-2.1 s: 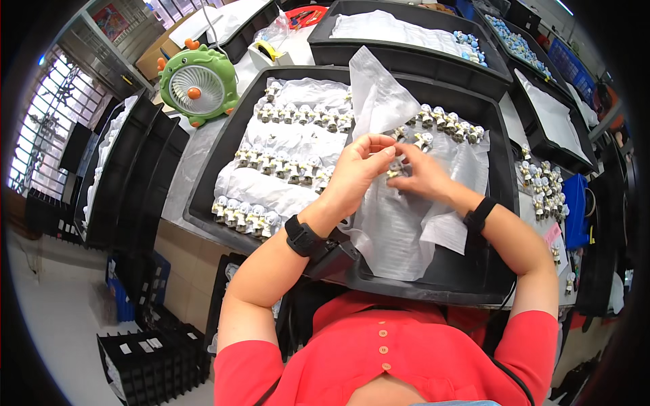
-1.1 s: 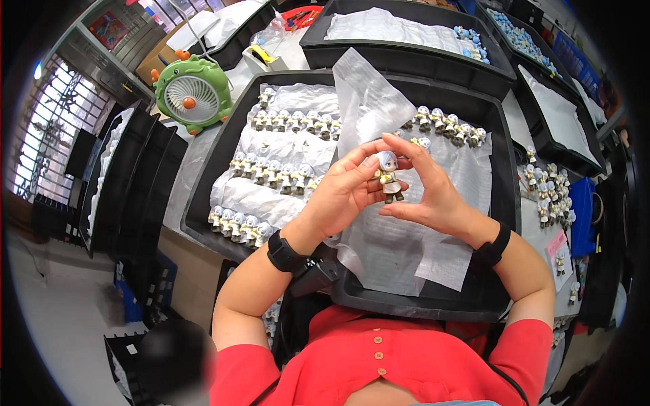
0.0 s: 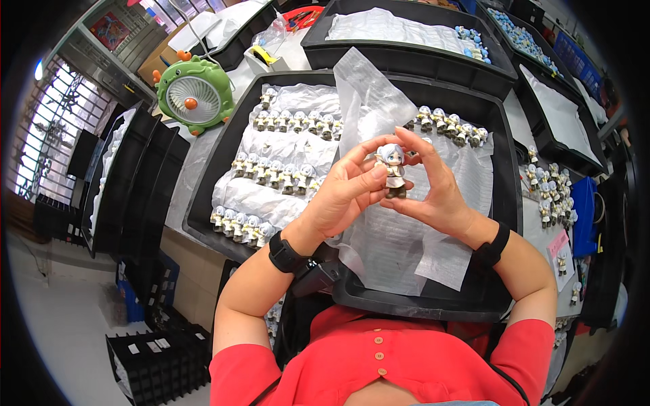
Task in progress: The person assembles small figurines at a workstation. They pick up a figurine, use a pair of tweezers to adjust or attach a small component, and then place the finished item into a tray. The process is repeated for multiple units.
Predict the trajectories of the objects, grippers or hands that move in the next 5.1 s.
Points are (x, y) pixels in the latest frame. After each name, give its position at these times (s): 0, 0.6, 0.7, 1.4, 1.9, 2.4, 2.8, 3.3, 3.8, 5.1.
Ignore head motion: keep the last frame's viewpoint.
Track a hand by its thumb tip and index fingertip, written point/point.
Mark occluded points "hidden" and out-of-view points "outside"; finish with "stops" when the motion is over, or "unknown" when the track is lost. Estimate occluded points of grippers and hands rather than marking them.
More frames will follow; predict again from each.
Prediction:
left hand: (382, 164)/(392, 137) (379, 161)/(391, 138) (378, 161)/(392, 139) (377, 161)/(393, 138) (376, 161)/(391, 137) (375, 161)/(391, 138) (390, 170)/(397, 148) (387, 166)/(396, 148) (365, 147)/(398, 144) (375, 156)/(387, 144)
right hand: (386, 202)/(399, 129) (385, 204)/(398, 130) (384, 203)/(399, 130) (386, 202)/(397, 133) (386, 202)/(394, 136) (386, 204)/(392, 137) (386, 207)/(385, 147) (385, 208)/(386, 145) (383, 207)/(393, 137) (387, 204)/(402, 128)

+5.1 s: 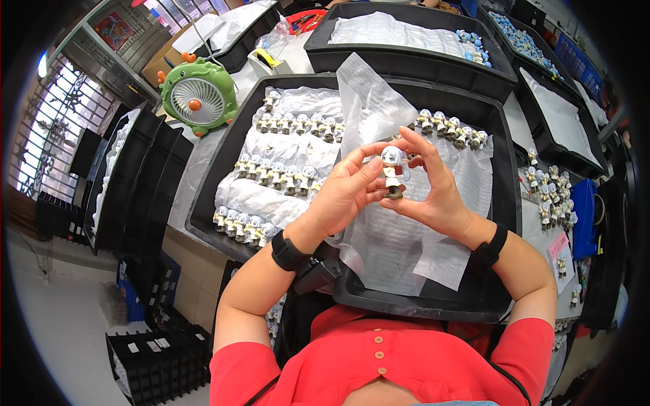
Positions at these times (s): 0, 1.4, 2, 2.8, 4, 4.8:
white-haired figurine: (393, 172) (387, 178) (387, 178) (387, 180) (384, 169) (385, 154)
left hand: (375, 158)/(388, 146) (385, 184)/(404, 156) (381, 183)/(403, 157) (381, 181)/(405, 151) (364, 146)/(394, 140) (372, 142)/(395, 125)
right hand: (387, 205)/(401, 130) (385, 207)/(387, 143) (385, 207)/(388, 142) (386, 210)/(393, 138) (388, 199)/(398, 136) (404, 179)/(408, 148)

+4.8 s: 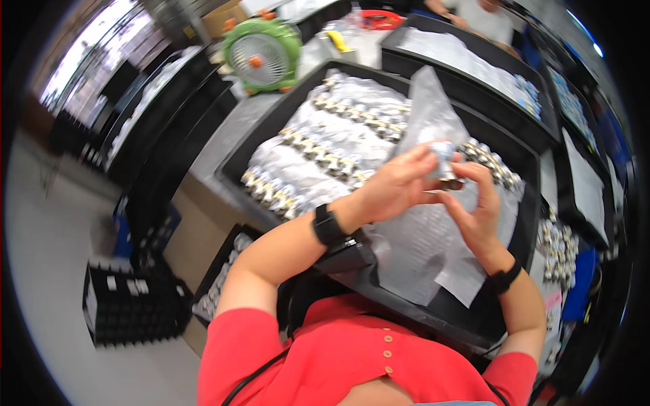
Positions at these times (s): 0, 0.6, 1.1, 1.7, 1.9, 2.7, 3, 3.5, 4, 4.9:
white-haired figurine: (446, 165) (322, 183) (317, 216) hidden hidden (323, 210) stops
white-haired figurine: (459, 171) (459, 171) (459, 171) (457, 177) (456, 166) (440, 177) (442, 176) (443, 199) (438, 183) (438, 182)
left hand: (432, 152)/(452, 144) (332, 190)/(328, 172) (317, 224)/(314, 202) (456, 222)/(456, 212) (444, 180)/(444, 172) (437, 173)/(438, 158) (431, 167)/(435, 159) (449, 200)/(452, 178) (432, 165)/(454, 176) (435, 168)/(449, 163)
right hand: (445, 195)/(458, 168) (457, 182)/(463, 160) (465, 169)/(467, 154) (449, 189)/(459, 165) (451, 180)/(464, 153) (437, 200)/(464, 141) (438, 200)/(472, 141) (425, 209)/(449, 161) (427, 207)/(464, 143) (429, 205)/(451, 152)

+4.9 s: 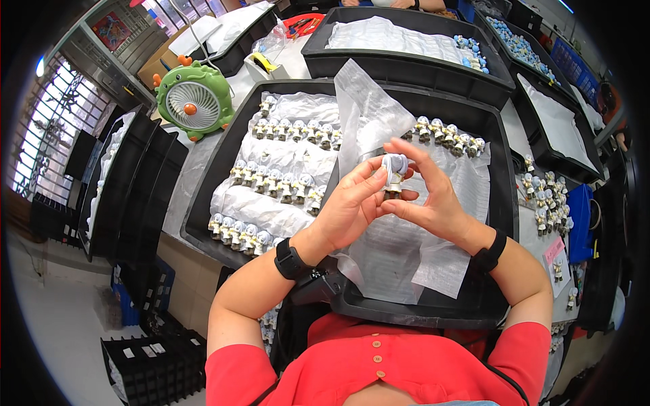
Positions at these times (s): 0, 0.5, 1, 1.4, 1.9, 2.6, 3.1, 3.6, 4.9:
white-haired figurine: (394, 176) (387, 168) (386, 171) (376, 172) (389, 180) (373, 170) (365, 170) (377, 174) (378, 176)
black tweezers: hidden hidden hidden hidden hidden (501, 160) (418, 189) (421, 182) (409, 189)
left hand: (381, 167)/(399, 155) (372, 161)/(385, 147) (373, 162)/(387, 145) (372, 162)/(385, 142) (390, 183)/(398, 149) (382, 172)/(379, 147) (365, 159)/(366, 142) (380, 169)/(379, 140) (393, 186)/(387, 151)
right hand: (388, 206)/(394, 144) (397, 189)/(394, 160) (529, 143)/(528, 142) (502, 179)/(501, 172) (508, 213)/(510, 206) (510, 147)/(492, 142) (417, 165)/(391, 169) (416, 175)/(399, 176) (408, 200)/(396, 159)

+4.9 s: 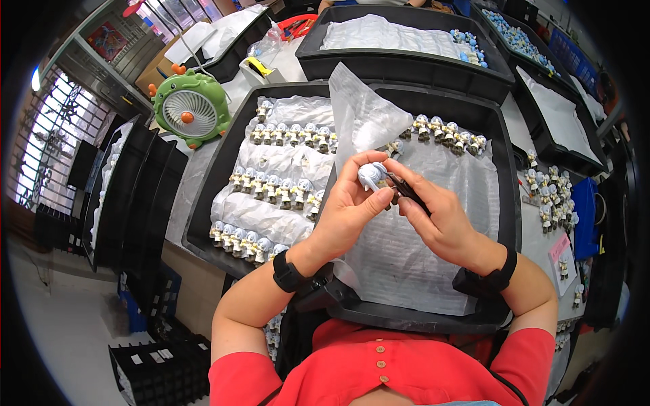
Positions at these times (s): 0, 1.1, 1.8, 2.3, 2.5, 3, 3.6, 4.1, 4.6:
white-haired figurine: (375, 180) (377, 182) (376, 181) (377, 182) (376, 180) (375, 180) (359, 169) (379, 179) (388, 188)
black tweezers: (406, 192) (405, 198) (406, 197) (407, 198) (408, 198) (413, 179) (410, 202) (406, 219) (400, 242)
left hand: (389, 190)/(383, 154) (395, 197)/(388, 153) (395, 197)/(386, 153) (396, 196)/(387, 153) (395, 195)/(386, 152) (393, 194)/(385, 154) (377, 175)/(367, 143) (396, 194)/(389, 150) (407, 207)/(403, 157)
right hand: (406, 203)/(392, 162) (404, 210)/(391, 168) (403, 209)/(390, 166) (402, 209)/(391, 166) (401, 208)/(390, 167) (404, 187)/(400, 152) (400, 188)/(405, 153) (392, 196)/(393, 165) (423, 156)/(404, 142)

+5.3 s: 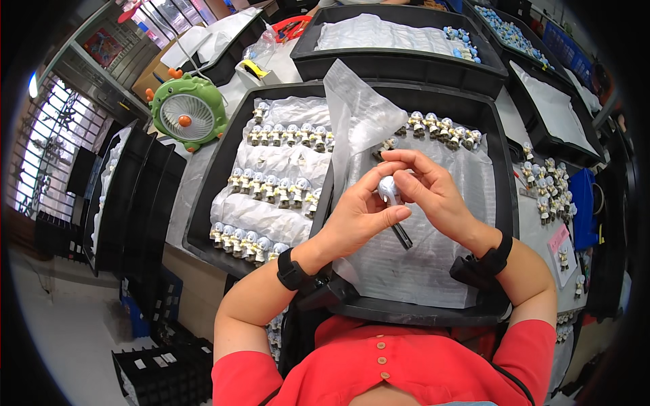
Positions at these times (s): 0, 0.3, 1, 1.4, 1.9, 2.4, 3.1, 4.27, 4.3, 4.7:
left hand: (407, 213)/(404, 163) (406, 209)/(403, 163) (406, 206)/(404, 159) (404, 199)/(398, 157) (397, 188)/(398, 167) (397, 186)/(399, 168) (391, 182)/(397, 170) (366, 159)/(396, 155) stops
right hand: (398, 178)/(385, 157) (398, 182)/(385, 153) (409, 168)/(394, 148) (397, 189)/(384, 154) (388, 231)/(376, 164) (387, 225)/(374, 167) (385, 232)/(372, 170) (388, 219)/(380, 157) stops

